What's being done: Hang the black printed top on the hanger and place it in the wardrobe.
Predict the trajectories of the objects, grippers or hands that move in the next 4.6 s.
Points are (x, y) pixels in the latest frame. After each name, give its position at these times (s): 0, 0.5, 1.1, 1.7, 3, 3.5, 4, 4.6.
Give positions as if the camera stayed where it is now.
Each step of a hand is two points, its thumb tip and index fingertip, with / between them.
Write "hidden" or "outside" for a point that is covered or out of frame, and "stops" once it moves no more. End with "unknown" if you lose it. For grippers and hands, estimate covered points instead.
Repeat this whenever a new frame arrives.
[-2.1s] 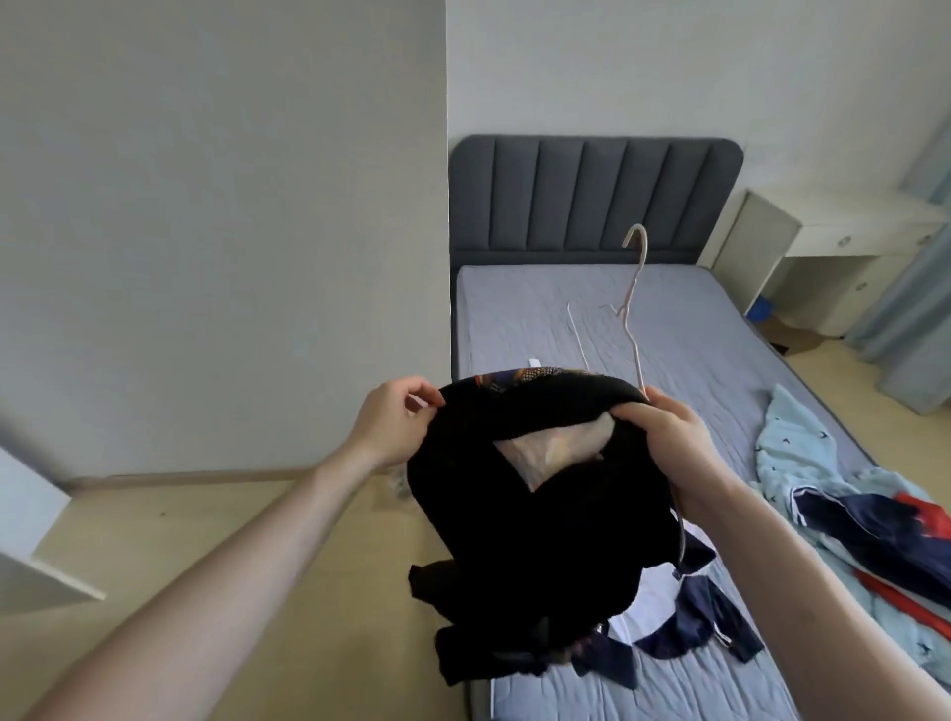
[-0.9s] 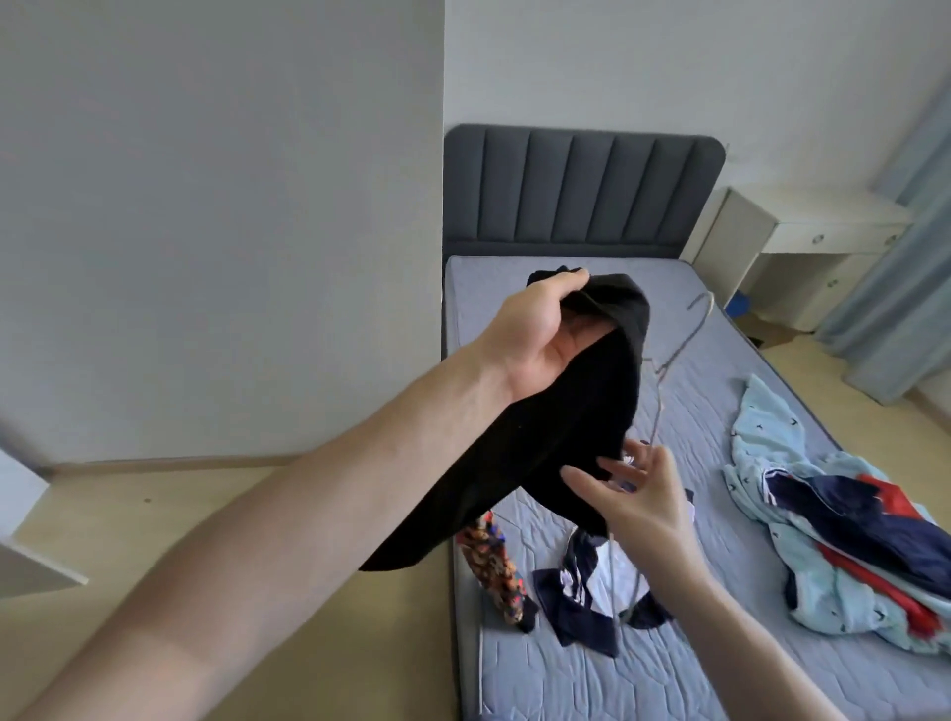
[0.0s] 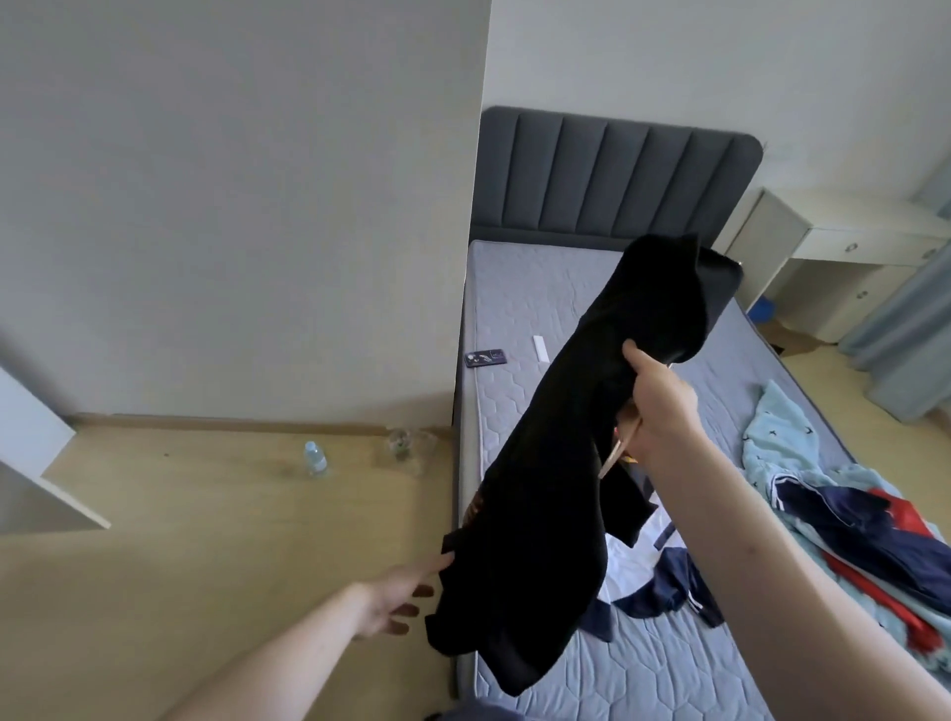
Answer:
black top with colorful print: (562, 476) (555, 482) (474, 535) (538, 543) (534, 565) (523, 551) (515, 543) (478, 524)
rose-gold metal hanger: (624, 439) (678, 504) (586, 461) (631, 382) (616, 381) (623, 375) (622, 383) (623, 388)
left hand: (464, 554)/(441, 586) (451, 433)/(450, 443) (533, 353)/(538, 364) (503, 484)/(490, 460) (557, 530)/(540, 476) (488, 481)/(484, 451) (477, 447)/(478, 443) (457, 408)/(445, 423)
right hand: (613, 343)/(613, 352) (646, 427)/(643, 437) (515, 510)/(554, 500) (596, 406)/(624, 427) (580, 408)/(613, 431) (585, 395)/(618, 422) (585, 403)/(619, 427) (598, 413)/(633, 436)

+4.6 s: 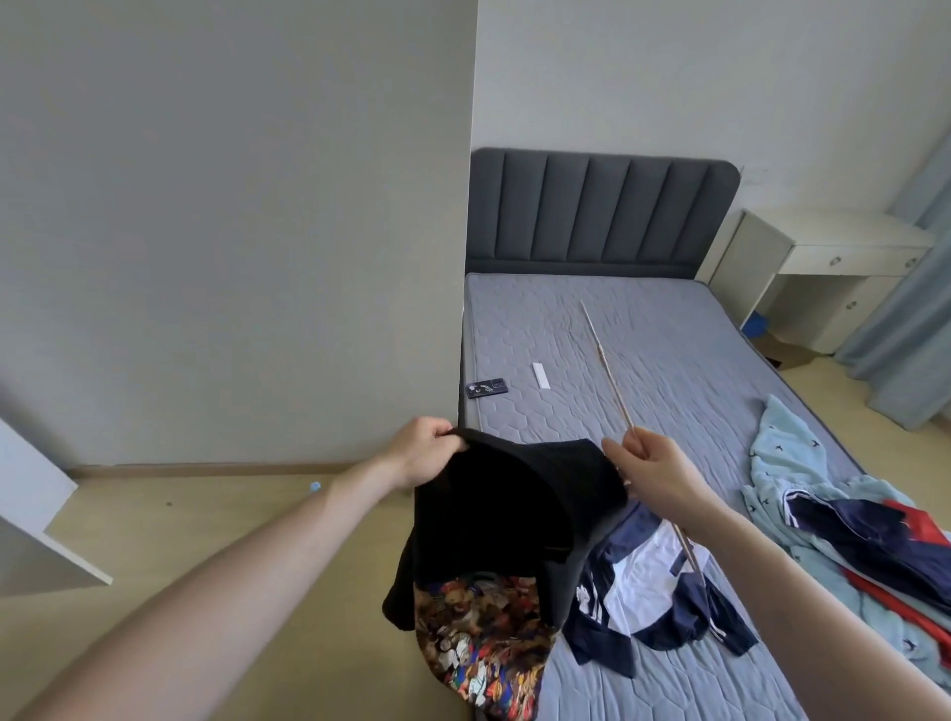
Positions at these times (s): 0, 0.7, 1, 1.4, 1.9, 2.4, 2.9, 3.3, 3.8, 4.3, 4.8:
black top with colorful print: (490, 557) (372, 528) (360, 507) (387, 500) (455, 504) (458, 482) (428, 444) (431, 430) (526, 453) (483, 460) (139, 604)
rose-gold metal hanger: (624, 413) (555, 386) (535, 389) (498, 390) (552, 388) (570, 345) (588, 295) (541, 262) (516, 303) (441, 296) (38, 384)
left hand: (463, 441)/(452, 457) (361, 396)/(367, 409) (352, 374)/(339, 395) (394, 351)/(377, 368) (496, 378)/(493, 379) (481, 314)/(447, 331) (487, 253)/(450, 273) (430, 226)/(397, 254) (444, 309)/(412, 328) (381, 345)/(356, 394) outside
right hand: (602, 439)/(638, 460) (632, 415)/(609, 435) (612, 407)/(593, 428) (570, 417)/(555, 437) (583, 420)/(581, 465) (627, 431)/(633, 406) (580, 400)/(572, 422) (592, 404)/(580, 417) (682, 326)/(668, 325) (480, 477)/(488, 465) (288, 442)/(272, 437)

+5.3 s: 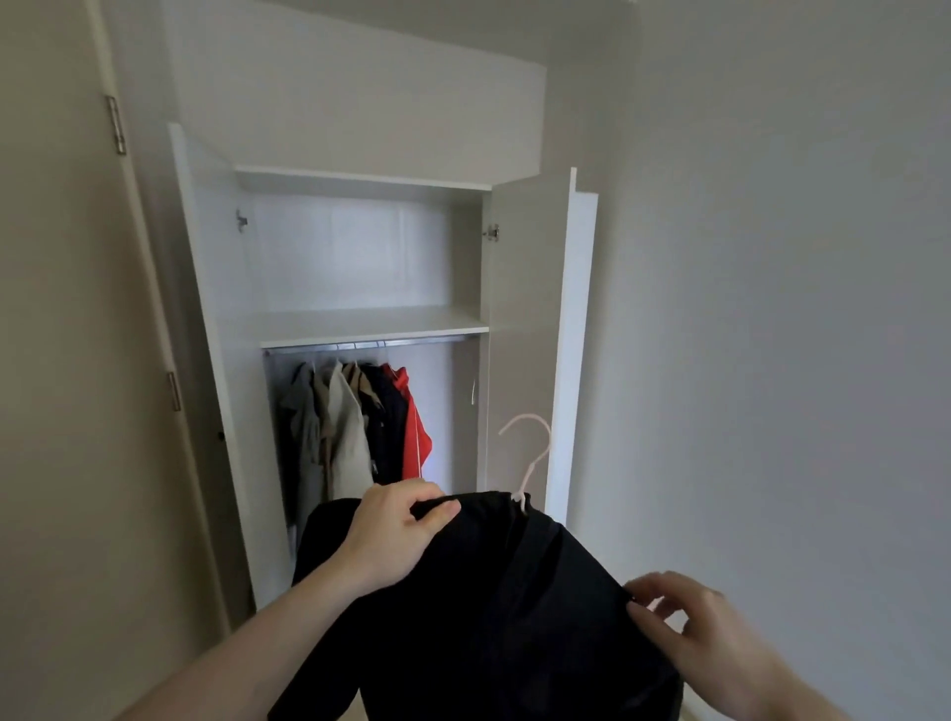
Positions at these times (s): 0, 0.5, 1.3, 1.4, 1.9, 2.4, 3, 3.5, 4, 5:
black top with colorful print: (490, 624) (450, 533) (479, 458) (479, 452) (458, 454) (450, 453) (436, 447) (432, 452) (426, 464) (428, 441)
rose-gold metal hanger: (522, 492) (462, 396) (469, 350) (465, 347) (451, 347) (436, 352) hidden hidden hidden hidden
left hand: (456, 499)/(444, 523) (428, 410)/(430, 421) (395, 367)/(395, 358) (385, 358)/(386, 350) (360, 334)/(360, 326) (369, 329)/(361, 325) stops
right hand: (629, 609)/(620, 609) (532, 464)/(542, 485) (497, 394)/(491, 400) (491, 390)/(487, 395) (466, 386)/(461, 391) (453, 386)/(448, 387) (435, 371)/(431, 374) (421, 367)/(419, 373) (410, 380)/(411, 386) (418, 393)/(425, 386)

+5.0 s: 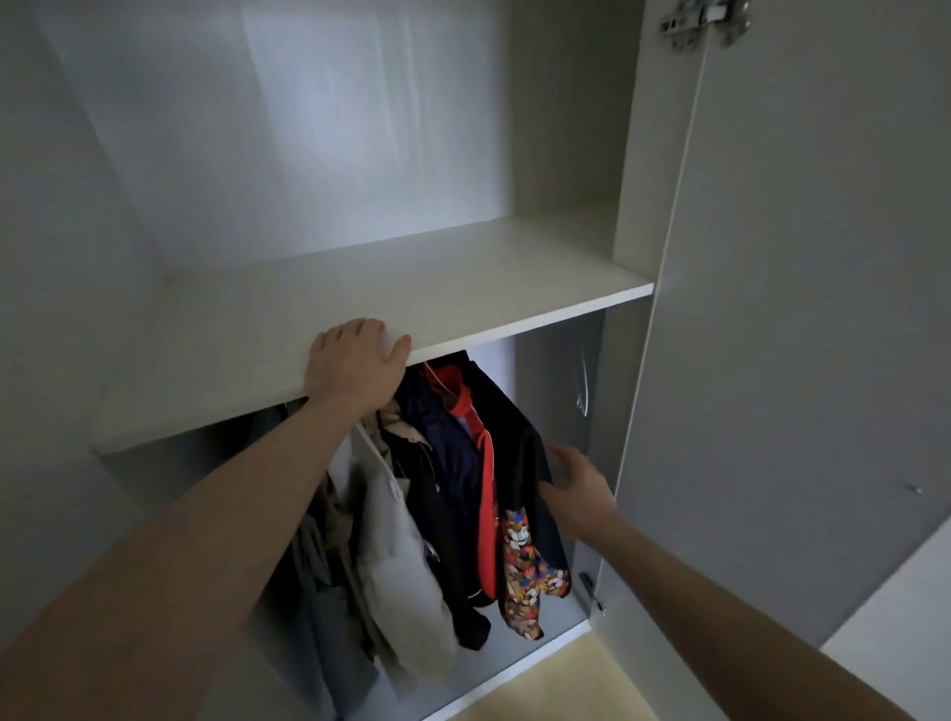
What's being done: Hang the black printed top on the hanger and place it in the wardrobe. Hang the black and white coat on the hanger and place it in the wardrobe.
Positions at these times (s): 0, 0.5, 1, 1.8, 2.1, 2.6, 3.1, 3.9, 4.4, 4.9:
left hand: (404, 338)/(381, 328) (591, 455)/(604, 425) outside unknown
right hand: (543, 485)/(549, 453) (710, 585)/(723, 535) outside unknown

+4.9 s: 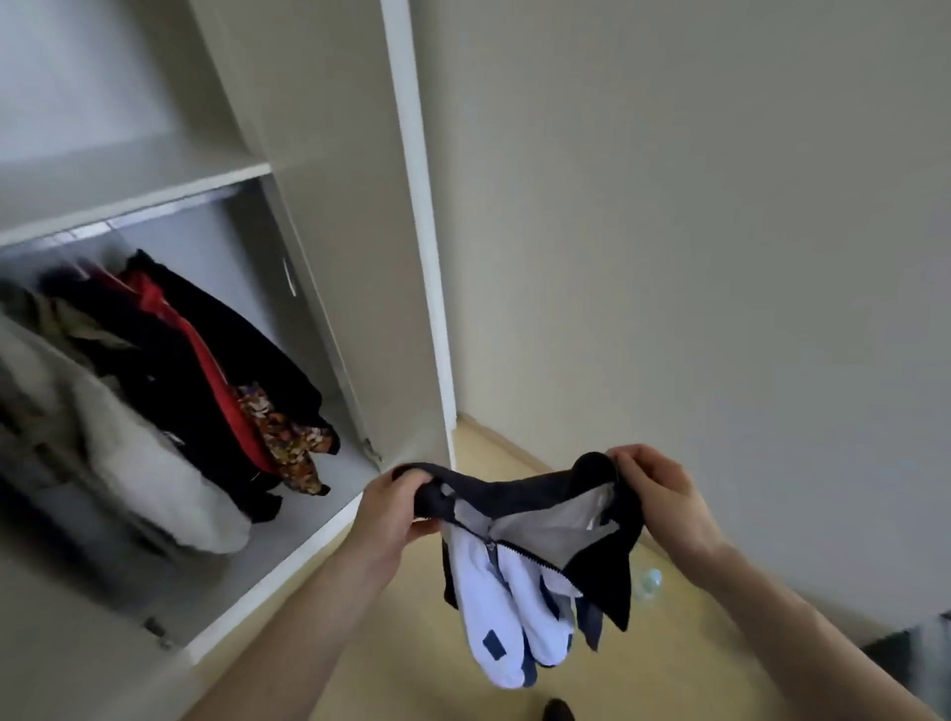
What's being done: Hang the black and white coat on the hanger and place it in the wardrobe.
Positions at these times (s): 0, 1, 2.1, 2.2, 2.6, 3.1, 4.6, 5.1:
black and white zip coat: (528, 557) (174, 365) (142, 345) (147, 343) (152, 336) (149, 348) (480, 639) outside
white wire hanger: (290, 275) (290, 275) (267, 250) (265, 248) (245, 245) (239, 257) (460, 421) (631, 435)
left hand: (426, 483)/(443, 482) (115, 335)/(132, 343) (84, 320)/(99, 332) (86, 320)/(102, 333) (95, 316)/(110, 327) (113, 320)/(122, 327) (461, 568)/(454, 563) (611, 676)/(624, 675)
right hand: (618, 455)/(599, 467) (277, 349)/(264, 345) unknown

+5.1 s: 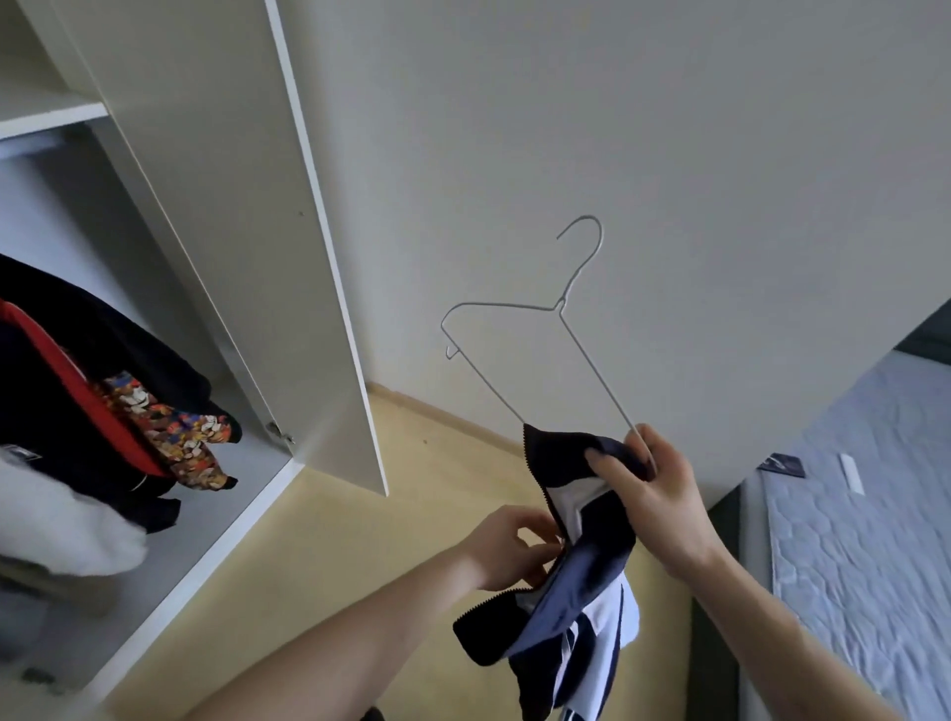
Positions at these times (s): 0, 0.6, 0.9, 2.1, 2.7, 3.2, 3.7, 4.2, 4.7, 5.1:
black and white zip coat: (572, 580) (567, 534) (562, 518) (582, 549) (586, 532) (585, 522) (456, 519) (417, 448) (515, 439) (524, 462)
white wire hanger: (550, 339) (570, 298) (543, 287) (546, 295) (575, 258) (577, 307) (640, 335) (612, 364) (558, 356) (589, 352)
left hand: (552, 546)/(561, 542) (546, 510)/(538, 511) (553, 497)/(538, 497) (548, 533)/(543, 548) (506, 535)/(506, 541) (535, 426)/(527, 446) (446, 384)/(446, 403) (406, 308)/(402, 337) (524, 262)/(508, 297) (548, 334)/(532, 310)
right hand: (593, 454)/(649, 472) (625, 425)/(678, 446) (604, 416)/(655, 432) (626, 430)/(682, 441) (652, 409)/(707, 421) (650, 396)/(709, 426) (792, 415)/(755, 447) (763, 433)/(747, 480) (664, 433)/(694, 490) (689, 443)/(722, 501)

